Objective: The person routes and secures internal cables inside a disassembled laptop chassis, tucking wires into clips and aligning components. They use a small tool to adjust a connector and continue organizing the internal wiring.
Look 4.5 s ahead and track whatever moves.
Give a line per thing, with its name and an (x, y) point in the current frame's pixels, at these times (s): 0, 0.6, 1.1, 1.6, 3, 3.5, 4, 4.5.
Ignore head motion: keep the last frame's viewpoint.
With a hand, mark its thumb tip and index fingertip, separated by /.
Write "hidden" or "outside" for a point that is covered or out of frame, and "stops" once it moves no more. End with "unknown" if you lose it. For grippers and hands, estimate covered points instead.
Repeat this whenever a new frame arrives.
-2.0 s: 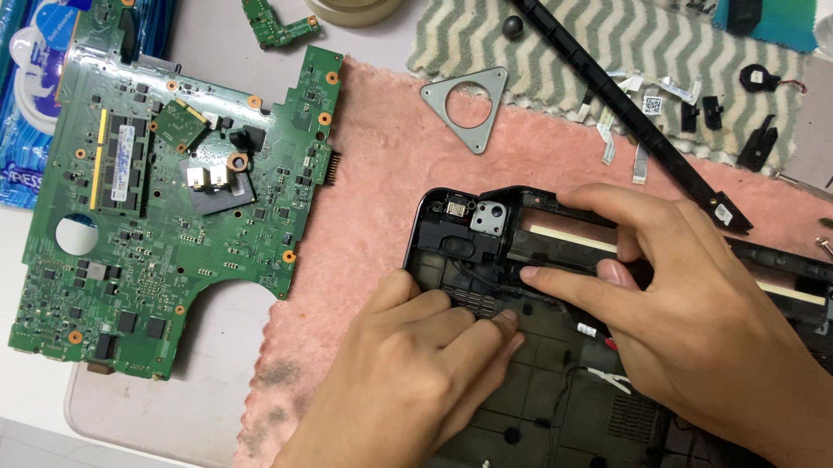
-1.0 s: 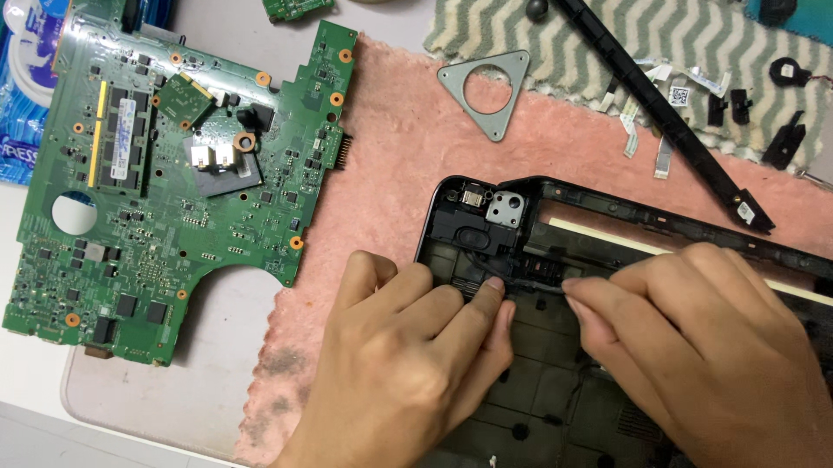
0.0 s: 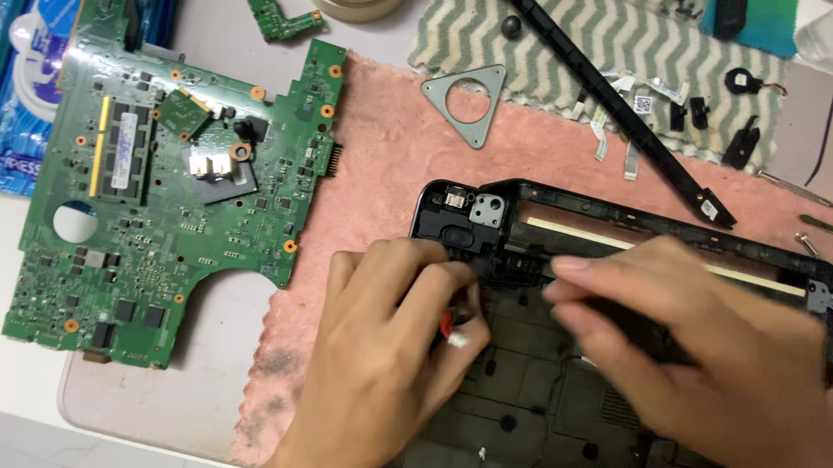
black power cable with white label and red wires: (456, 337) (489, 383) (484, 383) (484, 386) (479, 388) (481, 391) stops
thin black speaker wire: (564, 364) (567, 304) (566, 305) (563, 302) stops
left hand: (477, 303)/(467, 283) (485, 312)/(487, 279) (498, 298)/(492, 282) (495, 298)/(492, 281) (493, 304)/(490, 281) (496, 307)/(496, 279) stops
right hand: (558, 316)/(552, 258) (599, 353)/(583, 319) (584, 328)/(580, 321) (587, 348)/(574, 309) (583, 331)/(581, 311) (580, 308)/(588, 323) (576, 318)/(572, 300) (565, 312)/(587, 298)

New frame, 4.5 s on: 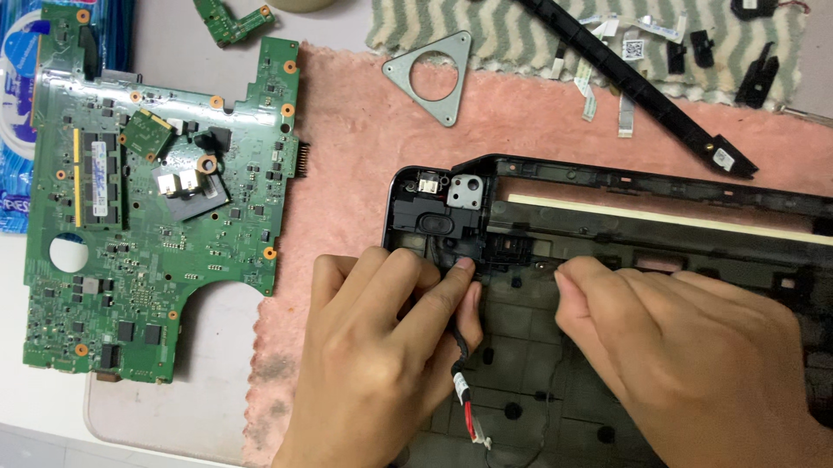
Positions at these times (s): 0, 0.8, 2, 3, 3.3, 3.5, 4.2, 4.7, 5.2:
black power cable with white label and red wires: (459, 382) (464, 381) (466, 381) (470, 381) (500, 374) (505, 373) (521, 358) stops
thin black speaker wire: (554, 269) (553, 276) (494, 251) (489, 250) (492, 252) (494, 253) (504, 245) (511, 245) hidden
left hand: (473, 283)/(472, 263) (474, 293)/(472, 261) (473, 279)/(462, 263) (479, 281)/(465, 264) (483, 294)/(475, 265) (483, 296)/(484, 260) (481, 280)/(489, 249) (496, 286)/(487, 253) (485, 296)/(481, 271)
right hand: (562, 285)/(582, 268) (569, 282)/(576, 276) (526, 259)/(555, 271) (526, 249)/(534, 265) (525, 254)/(537, 270) (526, 259)/(537, 270) (547, 276)/(530, 268) (589, 254)/(553, 245) (567, 250)/(564, 263)

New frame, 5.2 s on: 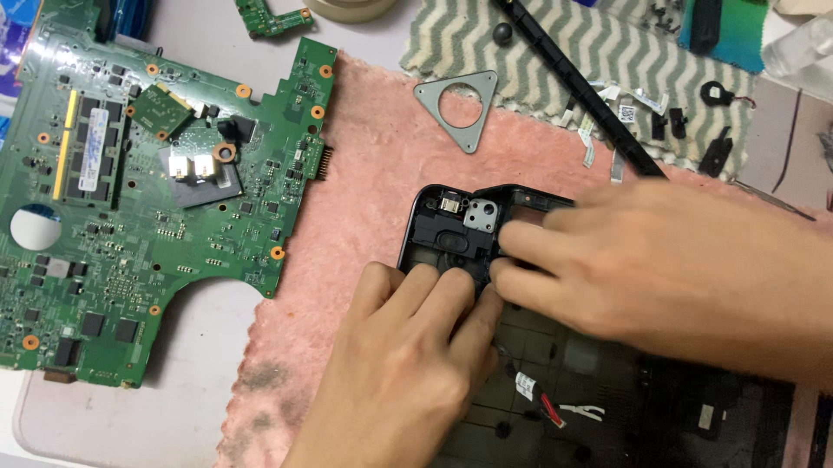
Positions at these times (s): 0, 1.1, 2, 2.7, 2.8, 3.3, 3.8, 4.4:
black power cable with white label and red wires: (523, 383) (523, 383) (523, 383) (523, 383) (523, 383) (523, 383) (523, 383) (516, 400)
left hand: (490, 319)/(489, 295) (490, 321)/(501, 281) (492, 317)/(502, 289) (485, 303)/(491, 278) (483, 305)/(493, 276) (498, 316)/(496, 287) (493, 315)/(493, 298) (500, 362)/(468, 377)
right hand: (559, 283)/(556, 295) (514, 277)/(548, 279) (504, 246)/(517, 272) (583, 346)/(525, 288) (568, 353)/(523, 289) (565, 361)/(524, 294) (630, 346)/(579, 343) (604, 290)/(581, 236)

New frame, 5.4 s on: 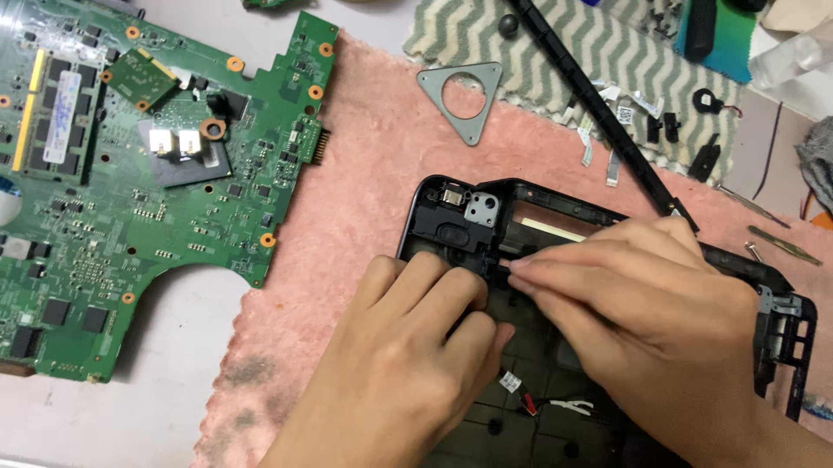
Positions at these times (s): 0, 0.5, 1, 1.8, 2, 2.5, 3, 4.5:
left hand: (509, 314)/(469, 343) (498, 310)/(471, 338) (497, 307)/(466, 346) (505, 307)/(466, 340) (502, 304)/(463, 340) (513, 310)/(467, 337) (518, 319)/(490, 317) (498, 321)/(524, 274)
right hand: (521, 272)/(517, 273) (521, 257)/(514, 262) (536, 289)/(518, 281) (562, 274)/(524, 260) (576, 277)/(526, 263) (610, 274)/(520, 264) (596, 301)/(524, 267) (605, 332)/(613, 317)

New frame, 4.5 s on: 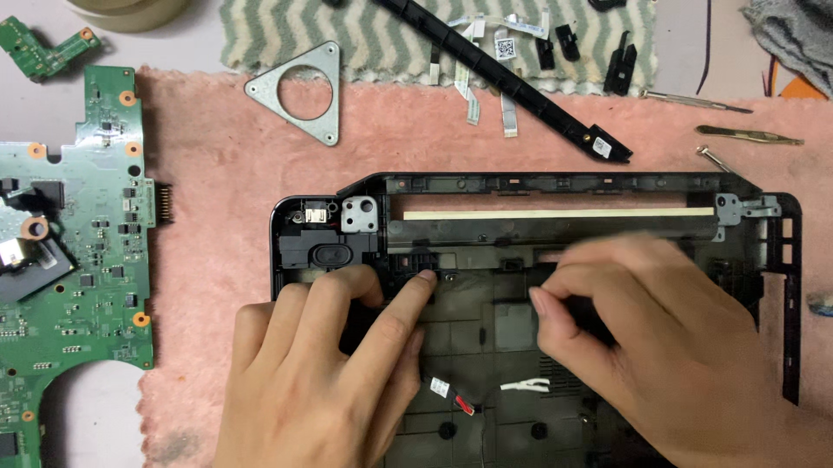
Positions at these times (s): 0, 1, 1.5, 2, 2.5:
black power cable with white label and red wires: (439, 386) (439, 386) (439, 386) (439, 386) (431, 323)
thin black speaker wire: (531, 285) (513, 273) (515, 273) (526, 265) (511, 272)
left hand: (413, 328)/(423, 272) (413, 322)/(425, 274) (416, 325)/(425, 272) (351, 321)/(341, 310) (343, 310)/(325, 307)
right hand: (545, 300)/(548, 283) (573, 345)/(525, 271) (564, 340)/(520, 273) (584, 333)/(537, 271) (468, 406)/(441, 331)

